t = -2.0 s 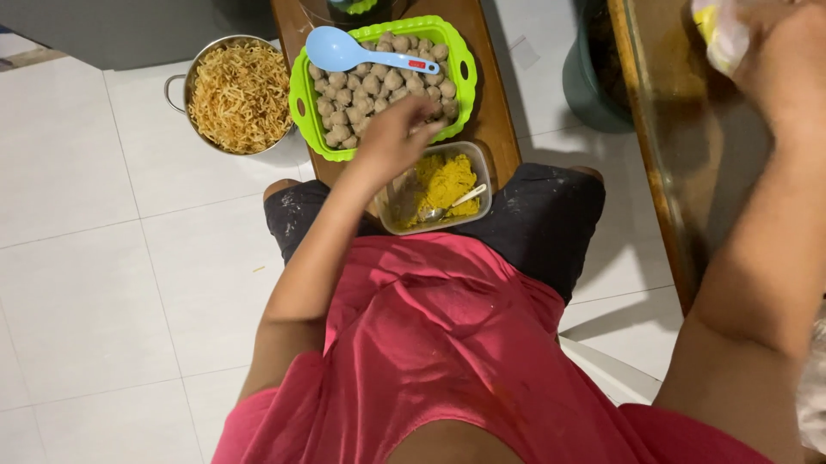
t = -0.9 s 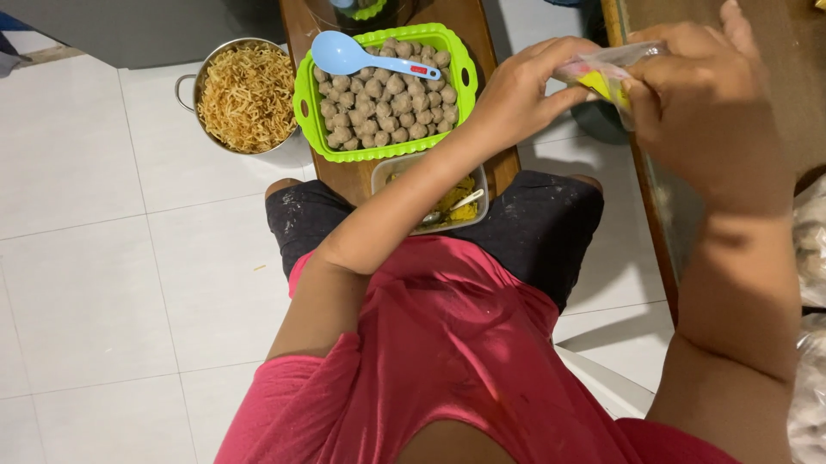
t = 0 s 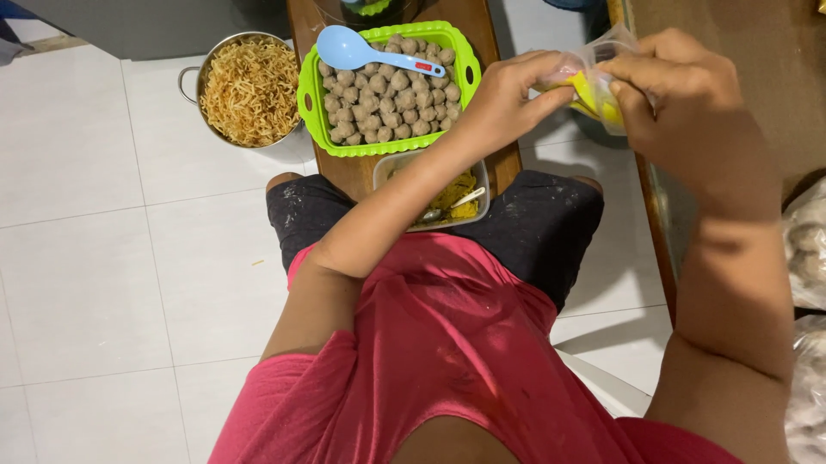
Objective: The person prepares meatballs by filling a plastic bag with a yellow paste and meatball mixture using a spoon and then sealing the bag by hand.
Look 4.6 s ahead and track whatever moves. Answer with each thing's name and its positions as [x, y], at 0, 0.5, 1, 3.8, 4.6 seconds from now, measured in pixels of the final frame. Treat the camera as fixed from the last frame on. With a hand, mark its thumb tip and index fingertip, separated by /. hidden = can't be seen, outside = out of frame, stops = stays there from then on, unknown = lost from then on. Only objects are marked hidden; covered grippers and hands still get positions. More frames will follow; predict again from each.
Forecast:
clear pack of red-striped zip bags: [596, 85] [606, 90] [613, 100] [737, 121] [737, 121]
left hand: [574, 93]/[584, 72] [595, 110]/[604, 55] [590, 101]/[601, 76] [539, 124]/[551, 114] [683, 14]/[682, 7]
right hand: [624, 79]/[604, 65] [624, 89]/[633, 81] [604, 98]/[628, 98] unknown

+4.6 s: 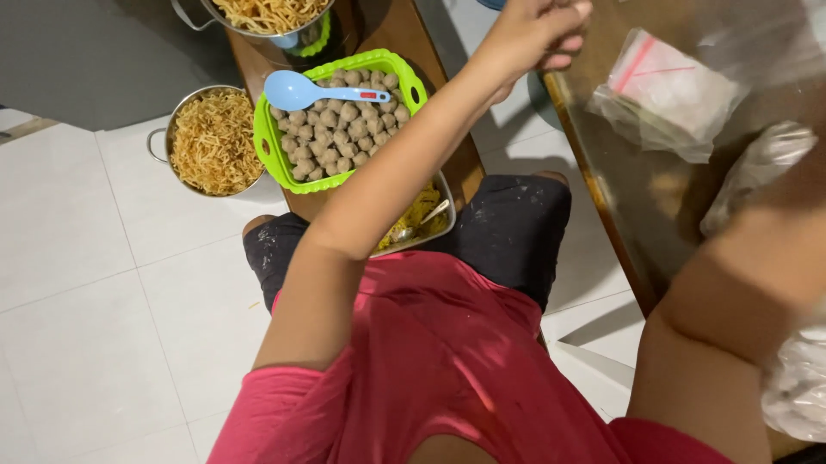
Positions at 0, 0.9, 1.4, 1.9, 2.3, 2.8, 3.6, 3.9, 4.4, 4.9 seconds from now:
small clear zip bag: hidden [445, 153] [447, 149] [436, 149] [433, 142] [444, 144] [433, 177] [432, 167] [418, 163] [387, 177]
flat clear zip bag: [764, 45] hidden hidden hidden outside outside outside outside outside hidden
left hand: [582, 11]/[584, 3] [432, 165]/[436, 169] [444, 169]/[444, 167] [447, 168]/[441, 164] [435, 156]/[430, 153] [439, 169]/[430, 156] [425, 183]/[432, 184] [424, 181]/[429, 187] [402, 184]/[402, 190] [378, 193]/[375, 199]
right hand: [741, 6]/[739, 2] [468, 130]/[460, 97] [440, 151]/[447, 150] [448, 147]/[443, 148] [449, 149]/[445, 149] [441, 154]/[441, 154] [438, 173]/[437, 181] [438, 178]/[439, 185] [434, 166]/[443, 164] [399, 183]/[400, 176]

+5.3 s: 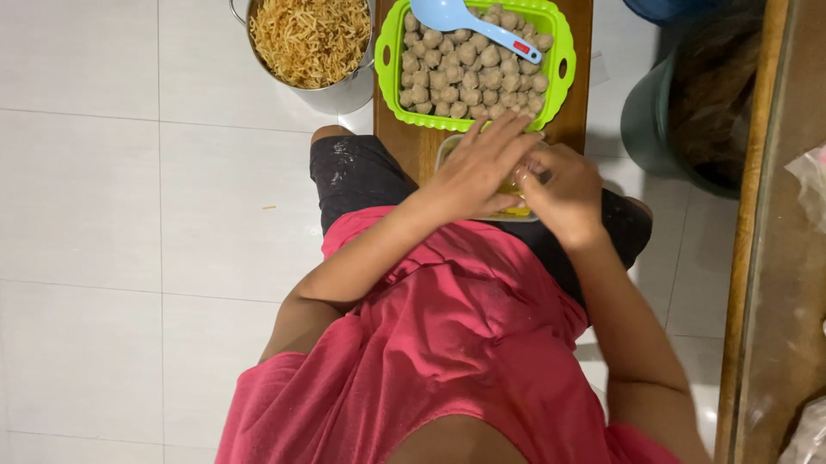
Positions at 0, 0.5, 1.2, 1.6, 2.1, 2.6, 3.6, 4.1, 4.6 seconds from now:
small clear zip bag: [527, 170] [505, 181] [495, 207] [498, 187] [444, 184] [438, 177] [438, 188] stops
small metal spoon with cream handle: [526, 200] [526, 200] [526, 200] [526, 200] [502, 204] [490, 209] [538, 197] [509, 209] [506, 214]
left hand: [516, 199]/[540, 137] [514, 197]/[517, 162] [502, 234]/[520, 205] [508, 217]/[513, 188] [459, 201]/[457, 181] [455, 192]/[451, 176] [441, 203]/[444, 183] stops
right hand: [520, 172]/[524, 165] [527, 192]/[524, 184] [496, 213]/[497, 215] [534, 184]/[527, 170] [540, 191]/[539, 197] [517, 219]/[514, 213] [556, 212]/[559, 223] [525, 229]/[526, 220] [516, 223]/[516, 213]

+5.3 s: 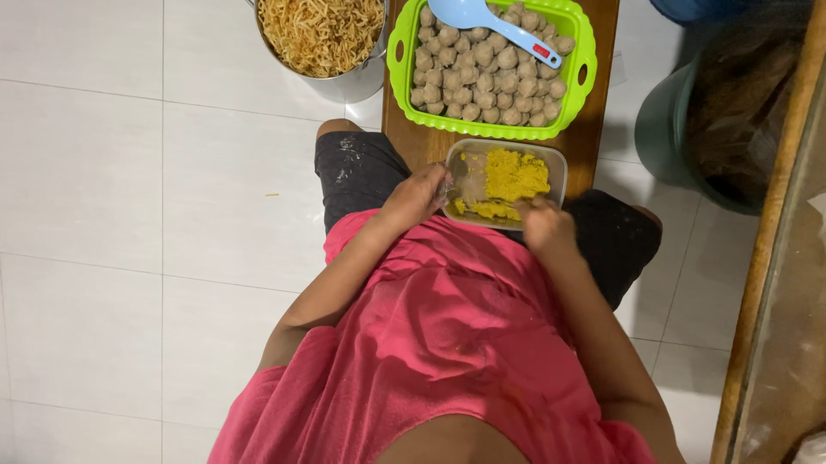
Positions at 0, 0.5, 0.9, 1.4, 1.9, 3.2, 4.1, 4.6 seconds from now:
small clear zip bag: [444, 186] [446, 187] [445, 187] [442, 188] [441, 185] [441, 185] [488, 188] [507, 201]
small metal spoon with cream handle: [514, 206] [515, 213] [500, 197] [511, 198] [503, 210] [496, 212] [514, 203] [523, 194]
left hand: [448, 201]/[449, 179] [448, 201]/[450, 179] [446, 201]/[451, 180] [447, 204]/[450, 179] [446, 204]/[451, 178] [445, 206]/[447, 177] [491, 212]/[499, 182] [510, 215]/[513, 192]
right hand: [522, 214]/[518, 210] [523, 225]/[526, 228] [516, 212]/[510, 200] [527, 211]/[524, 206] [518, 217]/[511, 216] [513, 213]/[509, 206] [538, 209]/[528, 201] [517, 203]/[522, 195]

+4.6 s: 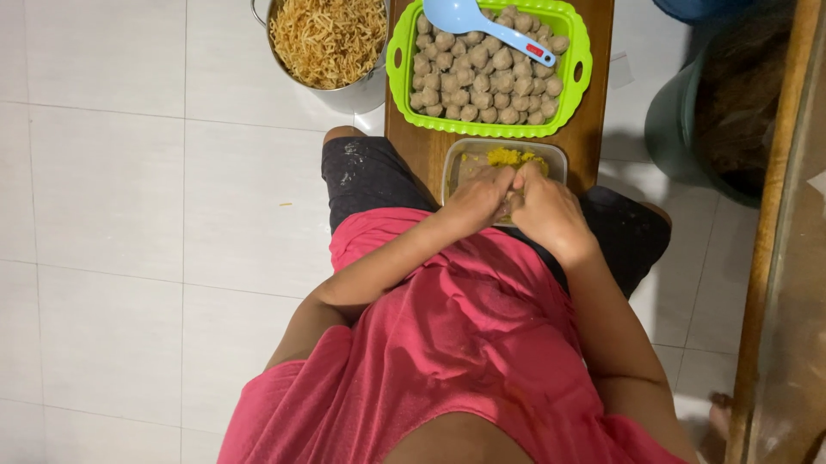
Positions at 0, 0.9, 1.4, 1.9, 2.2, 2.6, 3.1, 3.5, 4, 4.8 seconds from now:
small clear zip bag: [506, 196] [473, 173] [439, 161] stops
small metal spoon with cream handle: [520, 186] [536, 166] [490, 204] [485, 190] [489, 205] [518, 208] [495, 188] [487, 188] [484, 202] [479, 213]
left hand: [509, 210]/[511, 187] [487, 177]/[480, 153] [461, 172]/[446, 151] stops
right hand: [513, 195]/[518, 187] [559, 182]/[552, 174] [505, 218]/[494, 210] [506, 200]/[496, 194] [504, 211]/[495, 206] [531, 221]/[534, 223] [513, 208]/[508, 195] [496, 202]/[491, 190] [497, 207]/[488, 198] [491, 214]/[486, 210]

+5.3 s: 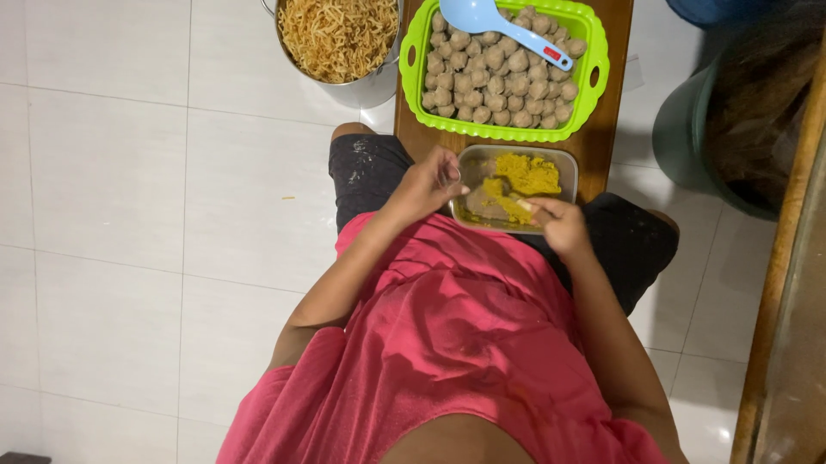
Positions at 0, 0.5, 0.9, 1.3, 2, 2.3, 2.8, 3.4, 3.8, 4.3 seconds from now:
small clear zip bag: [449, 175] [495, 189] [515, 205] [510, 202] [513, 200] [513, 200] [509, 200] [455, 177] stops
small metal spoon with cream handle: [511, 197] [524, 203] [525, 211] [536, 201] [544, 198] [544, 197] [543, 200] [586, 200] [546, 184] [536, 195]
left hand: [466, 193]/[455, 168] [498, 206]/[499, 175] [520, 226]/[520, 198] [515, 217]/[515, 189] [519, 219]/[518, 186] [521, 220]/[520, 186] [523, 218]/[519, 186] [472, 155]/[461, 143] [470, 161]/[466, 141] [474, 162]/[469, 141]
right hand: [531, 209]/[525, 201] [549, 214]/[540, 205] [536, 212]/[527, 209] [525, 200]/[526, 193] [527, 187]/[539, 190] [530, 182]/[543, 191] [542, 186]/[550, 197] [583, 196]/[583, 195] [544, 193]/[545, 185] [535, 208]/[536, 201]

